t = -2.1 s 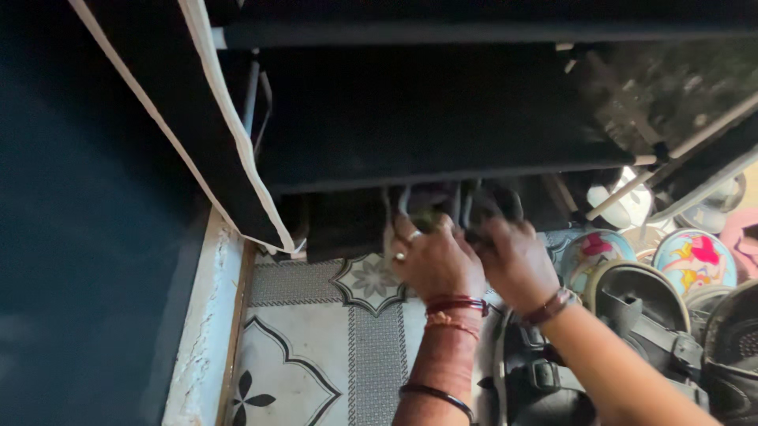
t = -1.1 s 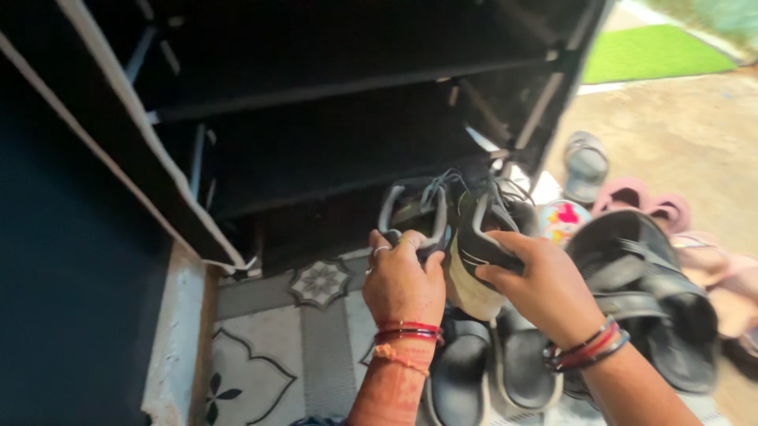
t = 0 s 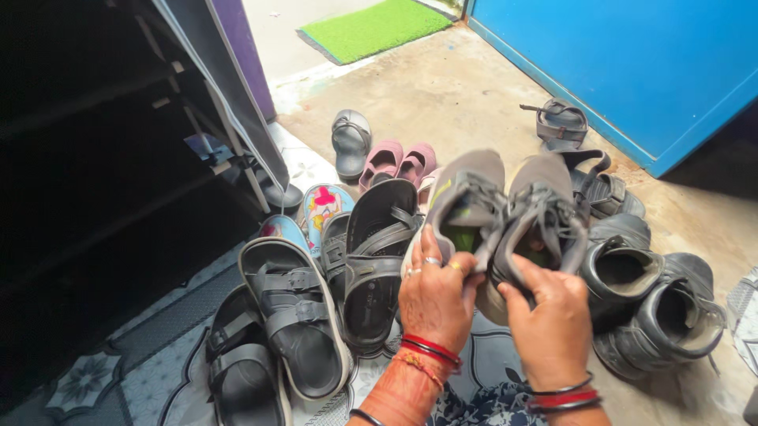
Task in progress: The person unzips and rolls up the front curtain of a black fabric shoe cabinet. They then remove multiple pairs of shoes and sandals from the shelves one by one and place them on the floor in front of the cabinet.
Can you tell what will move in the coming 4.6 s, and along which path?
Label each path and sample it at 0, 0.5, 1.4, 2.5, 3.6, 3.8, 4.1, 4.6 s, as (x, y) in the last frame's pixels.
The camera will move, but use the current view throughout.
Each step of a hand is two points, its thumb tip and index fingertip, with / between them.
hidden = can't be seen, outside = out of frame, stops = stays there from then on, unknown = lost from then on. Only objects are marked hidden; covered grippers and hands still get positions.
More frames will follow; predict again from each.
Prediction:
gray lace-up sneaker: (467, 213) (476, 271) (370, 319) hidden hidden hidden hidden hidden
gray lace-up sneaker: (541, 221) (542, 272) hidden hidden hidden hidden hidden hidden
gray sock: hidden hidden hidden hidden hidden (151, 276) (150, 303) (153, 327)
left hand: (479, 277)/(469, 263) (487, 339)/(487, 322) (150, 298)/(110, 265) (73, 305)/(78, 293) (109, 270)/(117, 279) (82, 313)/(97, 312) (67, 333)/(70, 346) (29, 270)/(22, 282)
right hand: (504, 289)/(516, 260) (504, 324)/(507, 318) (145, 307)/(124, 282) (181, 310)/(156, 299) (193, 314)/(160, 300) (199, 316)/(200, 315) (192, 324)/(200, 317) (184, 320)/(191, 315)

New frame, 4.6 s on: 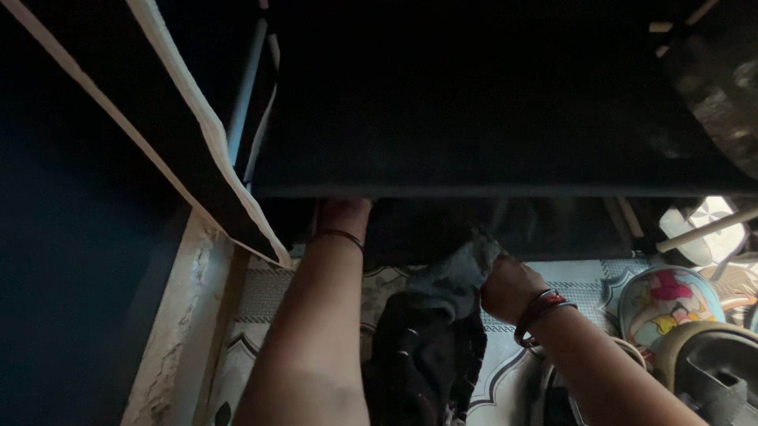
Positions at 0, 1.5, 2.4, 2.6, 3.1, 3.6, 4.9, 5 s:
black cloth bundle: (426, 361) (426, 361) (439, 414) (439, 411) (437, 414) (436, 406) (487, 407) (487, 407)
gray sock: (457, 273) (457, 273) (443, 310) (443, 310) (444, 312) (446, 308) (503, 361) (503, 361)
small black and blue polish bottle: hidden hidden hidden hidden hidden hidden (471, 272) (470, 293)
left hand: (380, 148)/(365, 153) (340, 222)/(325, 206) (358, 244)/(345, 230) (353, 246)/(340, 211) (340, 233)/(331, 222) (342, 236)/(336, 231) (477, 281)/(469, 271) (455, 268)/(453, 272)
right hand: (477, 285)/(479, 278) (467, 286)/(474, 270) (451, 390)/(431, 353) (450, 387)/(432, 351) (447, 383)/(431, 349) (443, 380)/(432, 345) (541, 351)/(535, 330) (552, 327)/(551, 301)

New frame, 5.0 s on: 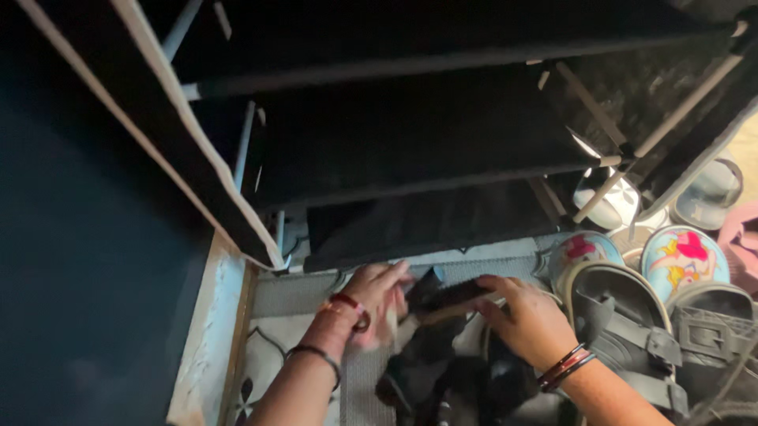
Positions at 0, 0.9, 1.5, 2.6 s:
wooden shoe brush: (454, 302) (476, 300) stops
left hand: (405, 263)/(407, 269) (311, 232)/(293, 228) (334, 270)/(331, 237) (500, 271)/(462, 218)
right hand: (483, 301)/(482, 281) (494, 257)/(489, 242) (501, 248)/(487, 234) (552, 291)/(542, 241)

